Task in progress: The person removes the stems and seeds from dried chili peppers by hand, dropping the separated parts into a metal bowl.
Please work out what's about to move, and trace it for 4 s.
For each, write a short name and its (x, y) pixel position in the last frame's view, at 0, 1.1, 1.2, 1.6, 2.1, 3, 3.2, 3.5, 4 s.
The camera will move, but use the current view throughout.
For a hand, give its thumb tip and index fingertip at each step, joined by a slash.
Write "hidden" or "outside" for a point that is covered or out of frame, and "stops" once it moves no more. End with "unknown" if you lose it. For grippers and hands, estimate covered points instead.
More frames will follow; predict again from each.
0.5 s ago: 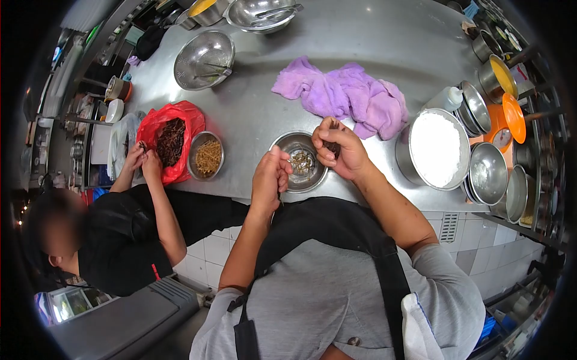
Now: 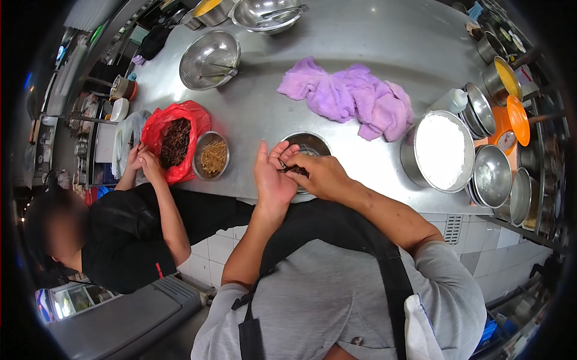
bunch of dried chili peppers: (296, 169) (319, 146) (320, 146) (312, 160) (338, 146) (340, 152) (329, 146) stops
left hand: (260, 143)/(283, 144) (287, 153)/(295, 152) (292, 157)/(295, 152) (299, 159)/(304, 163) (291, 156)/(294, 160) (308, 170)/(303, 168) (304, 162)/(300, 161) (309, 162)/(305, 161) (306, 160)/(310, 158)
right hand: (292, 175)/(289, 162) (305, 150)/(307, 153) (305, 152)/(308, 151) (302, 161)/(306, 155) (331, 128)/(329, 137) (333, 128)/(333, 140) (314, 145)/(314, 148) (311, 148)/(312, 152) (317, 145)/(315, 150)

